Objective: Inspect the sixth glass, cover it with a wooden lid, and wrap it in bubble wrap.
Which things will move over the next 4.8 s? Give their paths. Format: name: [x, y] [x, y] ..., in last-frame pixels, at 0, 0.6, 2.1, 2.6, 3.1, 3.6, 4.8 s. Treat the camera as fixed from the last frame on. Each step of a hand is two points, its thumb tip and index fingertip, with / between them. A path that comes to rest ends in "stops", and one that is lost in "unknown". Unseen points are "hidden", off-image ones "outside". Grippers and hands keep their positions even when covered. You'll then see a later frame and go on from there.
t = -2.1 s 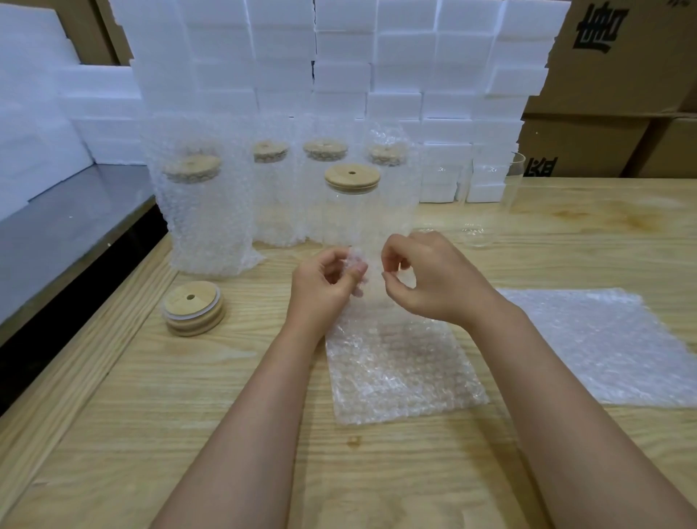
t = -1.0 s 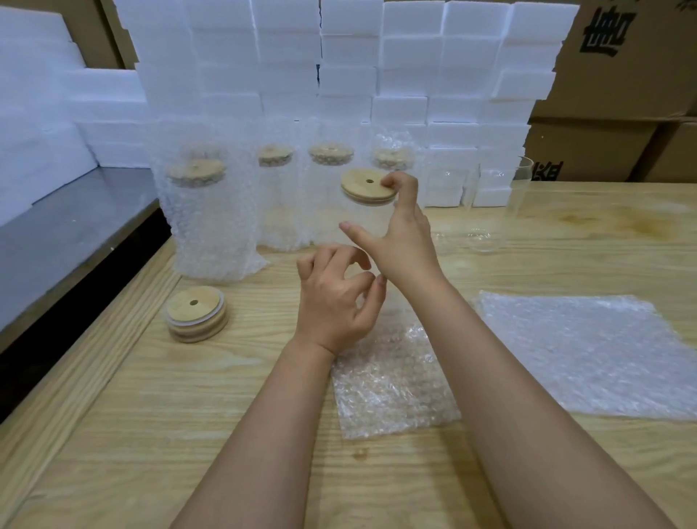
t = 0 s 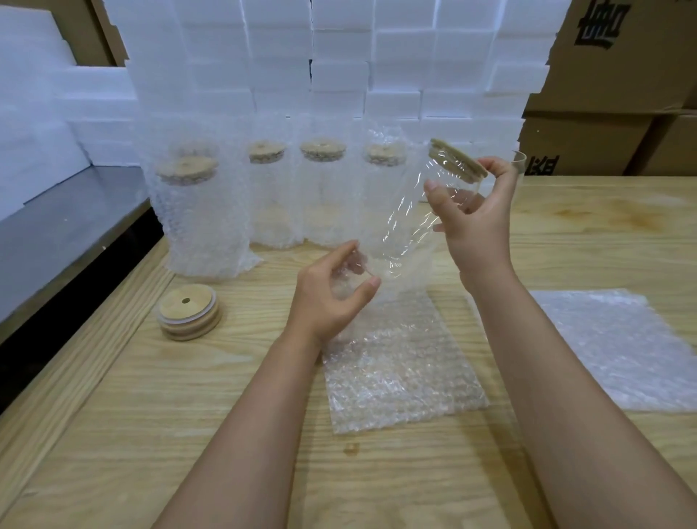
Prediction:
clear glass with wooden lid: [423, 213] [410, 211] [397, 231] [379, 240] [379, 245] [368, 240] [379, 233]
bubble wrap pouch: [396, 344] [399, 326] [389, 274] [380, 269] [377, 255] [369, 236] [383, 228]
left hand: [378, 278]/[358, 240] [395, 275]/[322, 208] [401, 286]/[374, 230] [388, 281]/[373, 247] [382, 277]/[368, 241] [380, 278]/[360, 227] [360, 254]/[336, 216]
right hand: [424, 178]/[471, 164] [410, 180]/[459, 159] [377, 190]/[422, 159] [355, 208]/[394, 173] [418, 207]/[411, 163] [444, 149]/[455, 137] [376, 241]/[371, 219]

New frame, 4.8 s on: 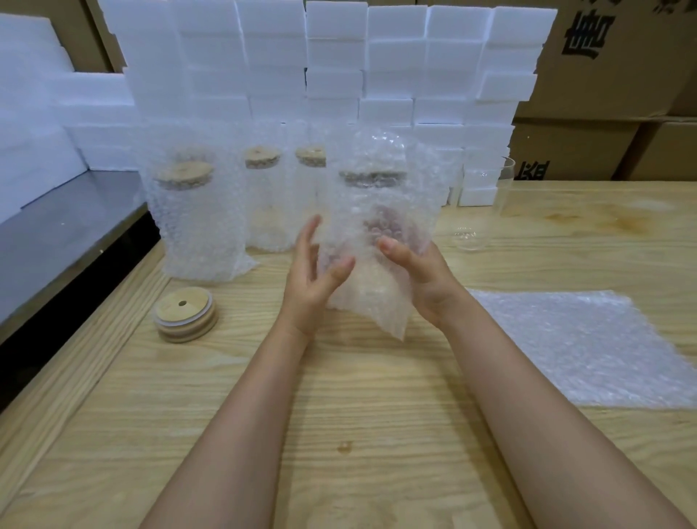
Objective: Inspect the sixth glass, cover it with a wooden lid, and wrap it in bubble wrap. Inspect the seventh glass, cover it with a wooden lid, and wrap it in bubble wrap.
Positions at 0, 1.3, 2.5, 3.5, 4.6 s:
clear glass with wooden lid: [371, 237] [273, 218] [266, 217] stops
bubble wrap pouch: [376, 231] [271, 207] stops
clear drinking glass: hidden [422, 206] [430, 206] [370, 242] [357, 261]
left hand: [354, 257]/[330, 220] [232, 270]/[241, 258] [243, 265]/[249, 255] [385, 297]/[345, 216] [357, 280]/[335, 228]
right hand: [369, 244]/[365, 223] [252, 250]/[314, 213] [435, 185]/[447, 163] [351, 253]/[361, 247] [325, 252]/[375, 234]

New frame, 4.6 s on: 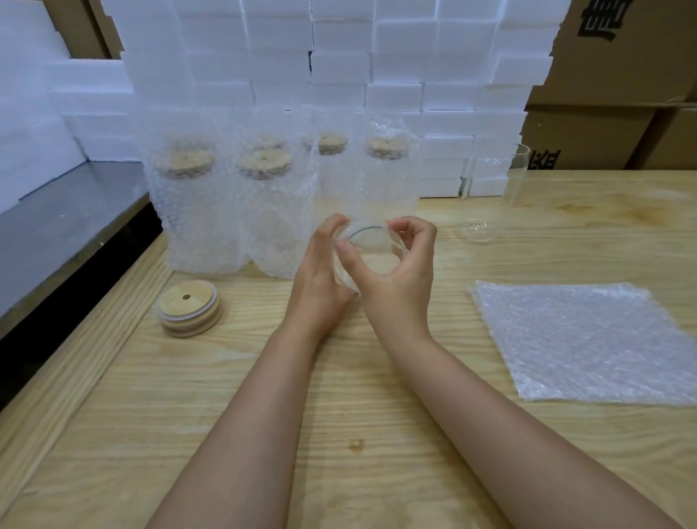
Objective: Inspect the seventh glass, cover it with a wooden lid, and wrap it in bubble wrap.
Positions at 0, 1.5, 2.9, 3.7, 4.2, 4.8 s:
clear drinking glass: [366, 253] [349, 243] [369, 229] [396, 238] [394, 247] [407, 247]
left hand: [365, 272]/[343, 218] [375, 270]/[331, 216] [389, 271]/[337, 197] [420, 282]/[377, 218] [422, 255]/[377, 232] [390, 257]/[387, 216]
right hand: [333, 243]/[385, 224] [375, 234]/[363, 208] [352, 276]/[379, 208] [426, 205]/[373, 237] [418, 220]/[366, 251] [436, 222]/[372, 239]

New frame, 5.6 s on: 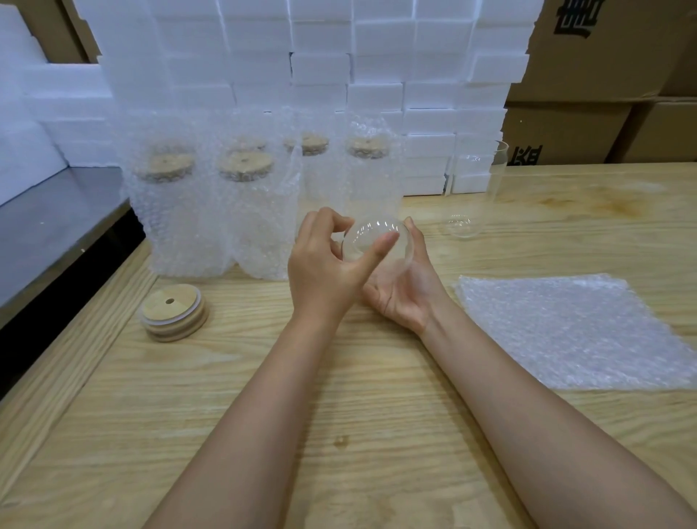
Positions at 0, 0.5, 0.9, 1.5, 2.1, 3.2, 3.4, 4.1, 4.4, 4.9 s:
clear drinking glass: [377, 242] [374, 239] [372, 232] [362, 225] [355, 224] [363, 220] [361, 220] [356, 223] [356, 224] [361, 228]
left hand: [394, 232]/[352, 231] [332, 212]/[342, 229] [338, 229]/[361, 238] [355, 239]/[349, 210] [364, 229]/[327, 202] [333, 226]/[353, 220] [335, 225]/[347, 215] [326, 226]/[351, 221] [329, 226]/[349, 224] [333, 227]/[348, 222]
right hand: [400, 213]/[336, 236] [401, 214]/[341, 232] [406, 212]/[373, 225] [397, 224]/[370, 219] [364, 237]/[390, 216] [398, 231]/[384, 218] [387, 226]/[406, 206] [391, 231]/[389, 213] [394, 234]/[379, 224] [337, 244]/[387, 216]

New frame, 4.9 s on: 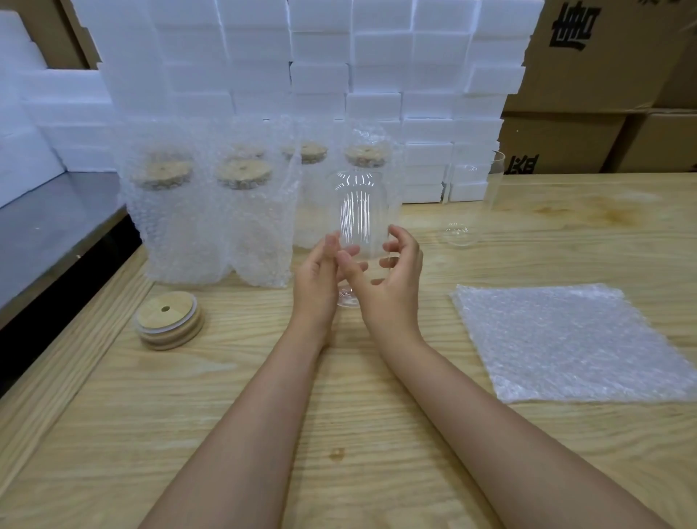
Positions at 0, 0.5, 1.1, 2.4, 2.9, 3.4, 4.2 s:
clear drinking glass: [358, 237] [358, 234] [357, 234] [363, 233] [368, 235] [369, 242] [372, 247]
left hand: [330, 236]/[346, 230] [320, 237]/[351, 241] [325, 235]/[343, 223] [353, 239]/[340, 220] [370, 247]/[359, 232] [384, 270]/[347, 221] [363, 283]/[343, 220]
right hand: [335, 253]/[385, 225] [381, 241]/[383, 220] [365, 238]/[383, 221] [363, 237]/[391, 213] [386, 242]/[380, 221] [380, 239]/[384, 213] [338, 282]/[374, 224]

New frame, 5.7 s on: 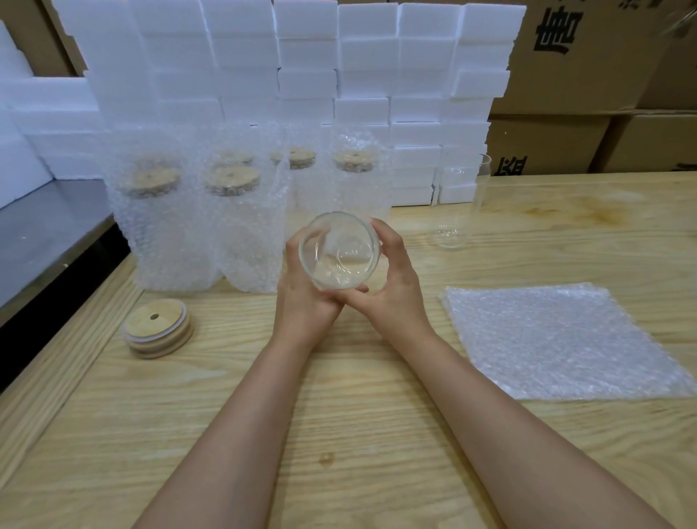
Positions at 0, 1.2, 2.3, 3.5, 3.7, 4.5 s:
clear drinking glass: [342, 251] [359, 247] [359, 258] [362, 261] [361, 261] [349, 251]
round wooden lid: [155, 320] [155, 320] [155, 320] [363, 203] [363, 205] [345, 199]
left hand: [367, 287]/[323, 231] [363, 296]/[326, 225] [239, 254]/[234, 251] [352, 186]/[366, 181] [352, 187]/[364, 178] [362, 270]/[312, 229]
right hand: [322, 290]/[360, 222] [332, 271]/[377, 215] [333, 265]/[378, 220] [334, 264]/[377, 220] [334, 264]/[377, 221] [348, 287]/[390, 222]

